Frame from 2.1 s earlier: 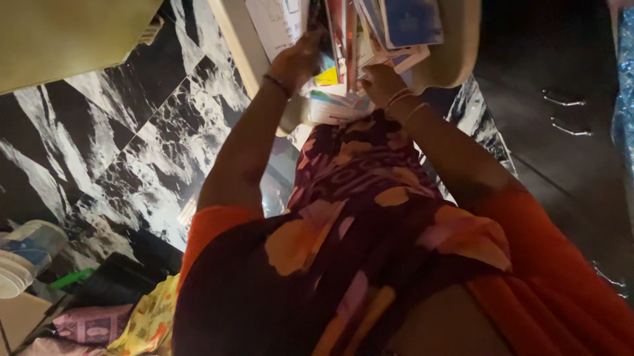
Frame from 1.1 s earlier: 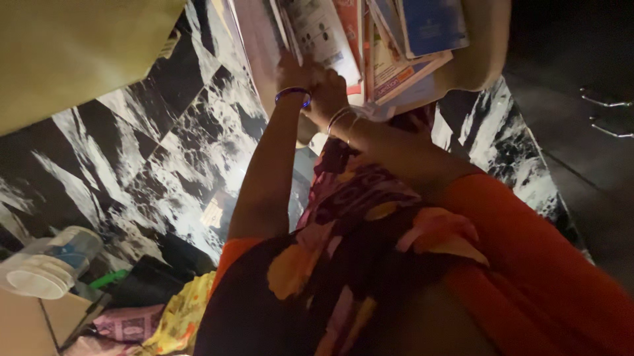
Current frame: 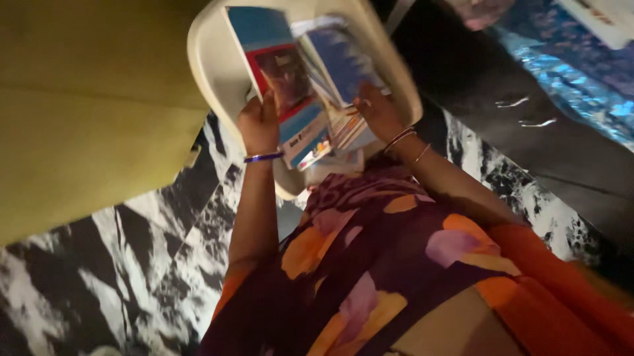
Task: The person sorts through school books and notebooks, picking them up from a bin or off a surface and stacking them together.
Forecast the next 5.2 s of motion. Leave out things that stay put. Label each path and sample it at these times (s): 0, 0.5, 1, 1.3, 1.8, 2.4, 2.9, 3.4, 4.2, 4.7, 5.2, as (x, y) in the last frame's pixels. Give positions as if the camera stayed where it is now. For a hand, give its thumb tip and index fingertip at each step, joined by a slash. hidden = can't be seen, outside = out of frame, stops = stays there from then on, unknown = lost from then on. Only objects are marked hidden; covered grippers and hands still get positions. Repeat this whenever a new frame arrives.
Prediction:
black and yellow Physics practical record book: (280, 87) (445, 51) (492, 57) (491, 58) outside outside outside outside outside outside hidden
left hand: (267, 94)/(268, 108) (394, 98)/(384, 55) (459, 62)/(451, 25) (447, 22)/(455, 2) outside outside outside outside outside (380, 96)/(376, 65) (332, 141)/(316, 130)
right hand: (356, 102)/(362, 84) (464, 111)/(480, 86) (456, 141)/(482, 107) (536, 114)/(553, 96) outside outside outside outside outside outside (395, 100)/(398, 70)

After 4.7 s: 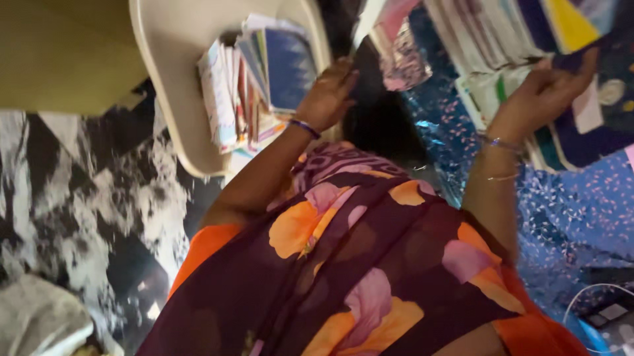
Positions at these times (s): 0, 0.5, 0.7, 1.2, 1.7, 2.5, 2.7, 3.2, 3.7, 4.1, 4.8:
coral pink notebook with sticker designs: hidden (270, 75) (270, 75) (261, 62) (267, 63) (279, 54) (321, 44) (500, 89) (548, 112) (582, 141) outside
left hand: (350, 104)/(356, 73) (299, 130)/(288, 114) (282, 108)/(277, 103) (275, 82)/(267, 86) (268, 80)/(252, 77) (262, 55)/(252, 61) (268, 38)/(254, 37) (416, 99)/(430, 54) (479, 101)/(503, 75) (570, 92)/(603, 82) (603, 128)/(624, 103)
right hand: (534, 72)/(586, 56) (359, 113)/(372, 86) (346, 126)/(353, 103) (356, 136)/(362, 120) (352, 133)/(356, 119) (364, 103)/(369, 85) (374, 86)/(385, 50) (472, 110)/(512, 70) (459, 167)/(487, 147) (584, 202)/(571, 170) outside

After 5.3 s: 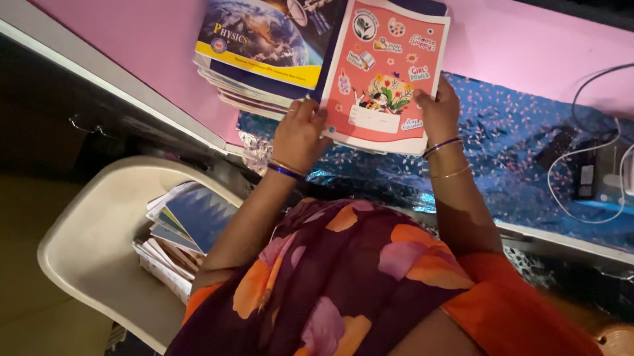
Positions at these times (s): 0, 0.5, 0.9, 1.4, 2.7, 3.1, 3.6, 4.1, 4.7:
coral pink notebook with sticker designs: (386, 74) (383, 68) (381, 73) (377, 78) (365, 70) (377, 92) stops
left hand: (328, 144)/(325, 116) (326, 129)/(324, 90) (323, 126)/(321, 90) (319, 133)/(317, 91) (303, 121)/(301, 90) (280, 208)/(265, 186) (248, 262)/(231, 258) (219, 250)/(218, 251) (221, 245)/(214, 239)
right hand: (416, 93)/(421, 71) (413, 83)/(417, 65) (414, 84)/(427, 61) (409, 84)/(438, 61) (388, 104)/(414, 85) (348, 133)/(366, 108) (240, 240)/(232, 229) (223, 262)/(208, 257) (251, 291)/(244, 289)

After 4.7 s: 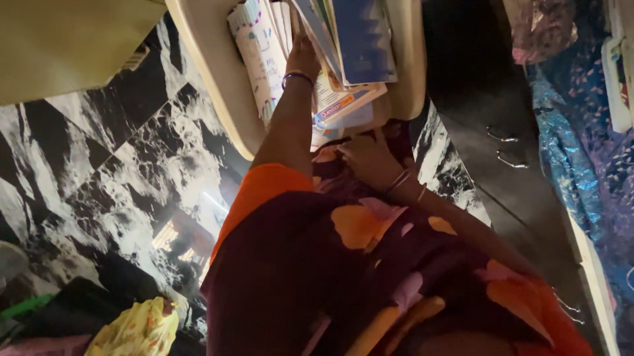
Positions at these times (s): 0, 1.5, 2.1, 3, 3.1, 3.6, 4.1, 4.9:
red and white All In One course book: (309, 44) (448, 64) outside outside outside outside outside outside
left hand: (313, 50)/(308, 33) (445, 18)/(472, 10) (581, 64)/outside outside outside (574, 299)/outside (521, 143)/(544, 102) outside
right hand: (345, 158)/(338, 147) (472, 98)/(503, 64) outside (601, 267)/(622, 194) (617, 266)/outside outside outside outside

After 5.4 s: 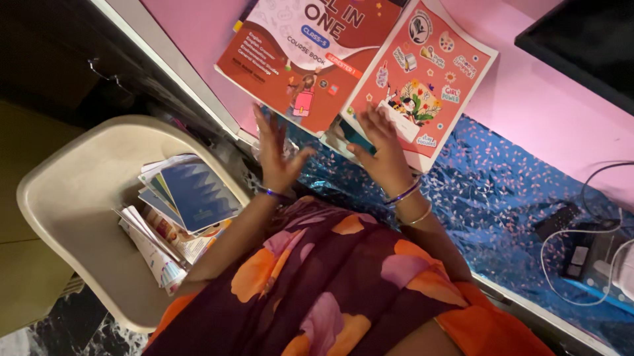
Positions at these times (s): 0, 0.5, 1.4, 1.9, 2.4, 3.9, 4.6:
left hand: (312, 151)/(251, 110) (327, 150)/(294, 113) (344, 150)/(313, 90) (344, 146)/(315, 85) (346, 158)/(330, 104) (221, 267)/(196, 256) (206, 260)/(203, 249)
right hand: (349, 147)/(359, 113) (360, 146)/(360, 114) (360, 148)/(354, 119) (359, 144)/(353, 117) (356, 140)/(354, 114) (252, 230)/(264, 191) (267, 275)/(257, 250)

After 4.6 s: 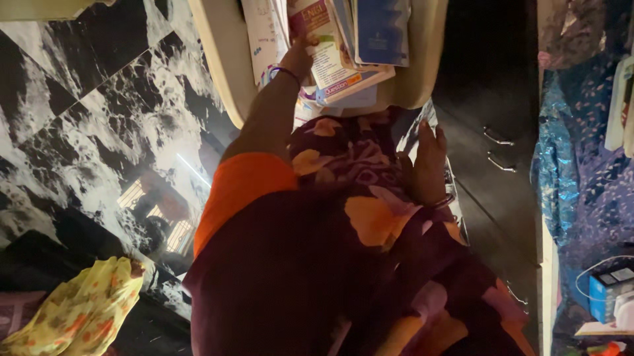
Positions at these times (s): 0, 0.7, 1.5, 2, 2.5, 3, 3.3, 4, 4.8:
white coverless workbook with coin and banknote pictures: hidden hidden hidden (296, 31) (279, 35) (301, 12) (483, 40) outside outside
bunch of notebooks with white patterned cover: (266, 40) (229, 74) (247, 71) (257, 46) stops
left hand: (309, 50)/(313, 33) (265, 87)/(258, 72) (315, 58)/(268, 23) (313, 46)/(288, 39) (271, 44)/(273, 15) (285, 14)/(273, 9) (414, 80)/(449, 29) (572, 189)/(617, 162) outside
right hand: (400, 155)/(421, 127) (396, 170)/(411, 138) (406, 184)/(407, 159) (405, 195)/(409, 173) (402, 191)/(406, 170) (435, 184)/(436, 163) (494, 192)/(517, 128) (616, 272)/outside outside

